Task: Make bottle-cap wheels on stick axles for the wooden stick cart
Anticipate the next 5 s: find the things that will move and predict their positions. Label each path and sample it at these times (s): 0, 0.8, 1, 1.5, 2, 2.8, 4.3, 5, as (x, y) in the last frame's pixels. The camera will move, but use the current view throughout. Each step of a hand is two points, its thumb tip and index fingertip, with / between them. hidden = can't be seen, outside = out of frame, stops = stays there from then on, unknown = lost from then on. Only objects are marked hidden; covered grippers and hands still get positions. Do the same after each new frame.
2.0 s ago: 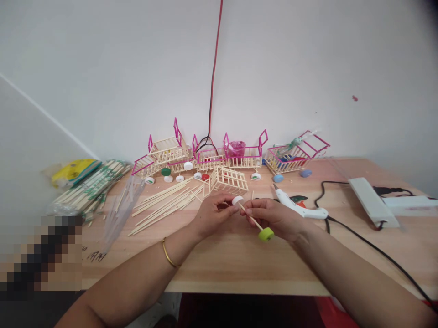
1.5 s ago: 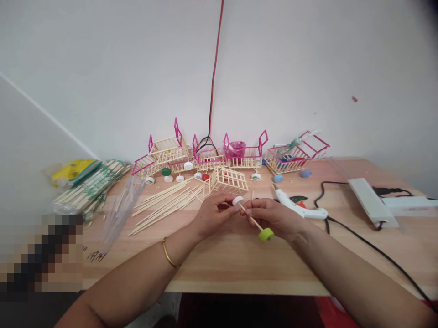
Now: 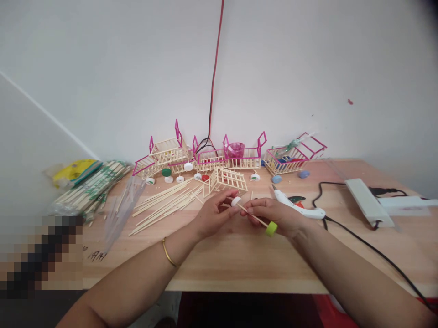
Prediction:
stick axle with white and lime-green bottle-cap wheels: (254, 216) (249, 206) (248, 206) (243, 206) (239, 202) (237, 198) (256, 188) (248, 195)
plain wooden stick cart frame: (227, 180) (227, 180) (227, 180) (227, 180) (227, 180) (227, 180) (231, 180) (242, 193)
left hand: (240, 210)/(240, 192) (245, 216)/(249, 215) (246, 217)/(250, 215) (244, 215)/(240, 216) (234, 207)/(232, 210) (236, 206)/(233, 209) (226, 188)/(224, 162) (244, 206)/(239, 177)
right hand: (245, 211)/(242, 215) (248, 201)/(249, 202) (247, 203)/(249, 204) (249, 204)/(248, 187) (250, 203)/(248, 190) (250, 201)/(248, 184) (254, 190)/(257, 188) (248, 199)/(250, 199)

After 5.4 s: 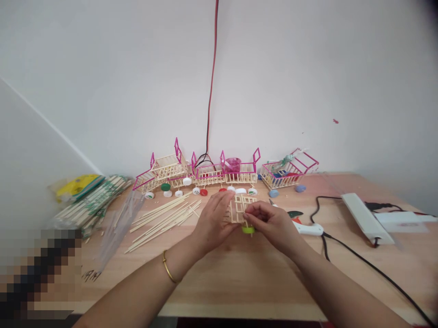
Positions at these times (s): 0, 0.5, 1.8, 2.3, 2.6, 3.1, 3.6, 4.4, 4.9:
stick axle with white and lime-green bottle-cap wheels: (244, 210) (244, 211) (253, 200) (253, 200) (252, 201) (251, 201) (250, 202) (255, 202) (250, 206)
plain wooden stick cart frame: (238, 209) (238, 209) (226, 196) stops
short wooden stick: hidden hidden (217, 211) (217, 211) (213, 210) (213, 209) (203, 202) (245, 208) (240, 208)
left hand: (242, 223)/(236, 193) (243, 224)/(238, 193) (215, 196)/(211, 180) (202, 213)/(203, 211) (201, 211)/(201, 213) (200, 212)/(204, 214) (193, 204)/(196, 207) (233, 213)/(235, 212) (235, 220)/(233, 223)
right hand: (244, 215)/(246, 216) (244, 215)/(246, 216) (252, 205)/(257, 202) (251, 206)/(255, 202) (250, 206)/(255, 202) (250, 207)/(253, 202) (249, 209)/(252, 202) (250, 209)/(248, 205) (246, 212)/(243, 209)

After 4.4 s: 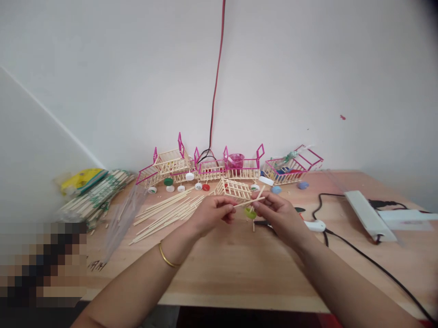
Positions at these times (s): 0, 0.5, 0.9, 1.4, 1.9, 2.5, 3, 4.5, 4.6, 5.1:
stick axle with white and lime-green bottle-cap wheels: (258, 197) (253, 201) (250, 204) (252, 204) (251, 223) (249, 229) (255, 227) (253, 216) (251, 215) (247, 217)
short wooden stick: (248, 202) (243, 203) (242, 205) (246, 204) (235, 200) (250, 205) (275, 190) (259, 205) (258, 206) (254, 206)
left hand: (236, 208)/(238, 206) (238, 214)/(236, 217) (238, 215)/(234, 220) (243, 216)/(239, 221) (236, 208)/(232, 209) (238, 221)/(237, 226) (231, 214)/(228, 214) (250, 226)/(248, 226) (252, 227)/(251, 228) (252, 228)/(248, 229)
right hand: (253, 203)/(251, 199) (250, 207)/(246, 204) (247, 210)/(244, 207) (246, 211)/(244, 208) (247, 232)/(250, 228) (245, 219)/(246, 216) (270, 188)/(268, 195) (251, 212)/(262, 217) (249, 213)/(259, 218) (245, 215)/(254, 219)

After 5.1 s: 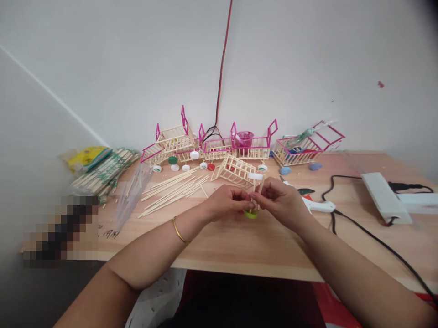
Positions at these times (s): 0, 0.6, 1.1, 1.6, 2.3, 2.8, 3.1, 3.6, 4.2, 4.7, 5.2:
stick axle with white and lime-green bottle-cap wheels: (253, 196) (244, 207) (238, 209) (236, 209) (232, 206) (229, 206) (230, 206) (230, 207) (236, 204) (241, 203) (243, 202)
short wooden stick: (261, 185) (268, 169) (254, 191) (255, 198) (248, 193) (257, 201) (251, 208) (251, 209) (250, 209) (249, 206) (250, 206)
short wooden stick: (258, 199) (258, 199) (258, 199) (260, 202) (258, 209) (253, 203) (250, 213) (250, 216) (245, 211) (245, 207) (248, 206)
left hand: (257, 206)/(253, 207) (247, 219)/(242, 215) (241, 215)/(236, 219) (238, 215)/(234, 220) (233, 211)/(229, 215) (239, 199)/(230, 205) (226, 173)/(217, 184) (235, 204)/(225, 210) (241, 201)/(235, 210) (248, 202)/(240, 209) (249, 201)/(243, 207)
right hand: (251, 193)/(260, 198) (270, 179)/(264, 175) (259, 197)/(265, 203) (261, 201)/(265, 206) (255, 206)/(262, 212) (252, 200)/(255, 209) (248, 212)/(246, 210) (247, 215)/(250, 210) (244, 212)/(251, 207) (244, 207)/(253, 205) (245, 207)/(256, 205)

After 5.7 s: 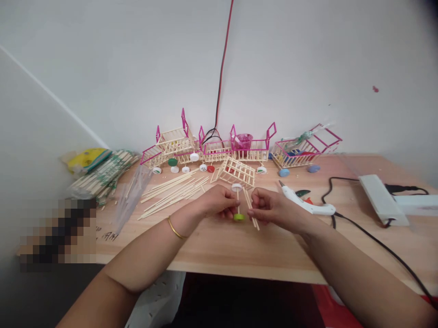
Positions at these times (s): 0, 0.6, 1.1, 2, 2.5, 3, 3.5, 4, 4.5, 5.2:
stick axle with white and lime-green bottle-cap wheels: (237, 202) (241, 206) (242, 207) (242, 207) (242, 207) (242, 207) (242, 207) (241, 208) (243, 208) (232, 169)
short wooden stick: (253, 209) (247, 204) (244, 201) (236, 189) (197, 163) (229, 182) (229, 182) (218, 175) (216, 171) (212, 171)
short wooden stick: (250, 210) (249, 208) (247, 206) (251, 204) (251, 204) (244, 195) stops
left hand: (242, 203)/(237, 210) (250, 200)/(244, 203) (250, 195)/(244, 201) (243, 184)/(234, 191) (193, 152)/(198, 159) (236, 179)/(238, 185) (239, 180)/(235, 192) (225, 170)/(220, 184) (223, 169)/(217, 181) (220, 170)/(222, 170)
right hand: (246, 212)/(258, 208) (246, 210)/(252, 207) (247, 212)/(250, 204) (249, 219)/(251, 209) (251, 220)/(249, 212) (256, 191)/(260, 197) (250, 199)/(258, 206) (241, 204)/(254, 213) (242, 209)/(254, 220) (231, 167)/(245, 180)

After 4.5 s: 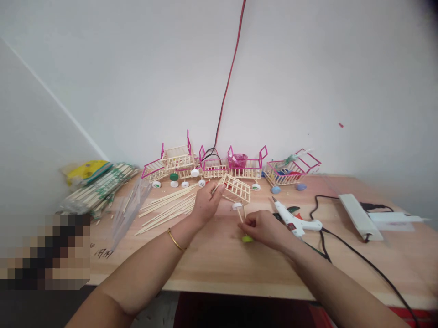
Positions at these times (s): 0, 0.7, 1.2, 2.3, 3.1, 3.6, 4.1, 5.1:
stick axle with white and lime-green bottle-cap wheels: (242, 222) (233, 185) (227, 181) stops
short wooden stick: (217, 187) (213, 186) (212, 187) (205, 187) (242, 214) stops
left hand: (223, 185)/(217, 196) (220, 186)/(221, 186) (218, 185)/(220, 191) (211, 180)/(212, 192) (245, 214)/(236, 220) stops
right hand: (240, 224)/(252, 236) (231, 183)/(243, 196) (224, 179)/(233, 189) (236, 190)/(238, 197) (276, 163)/(276, 160) (281, 161)/(281, 158) unknown

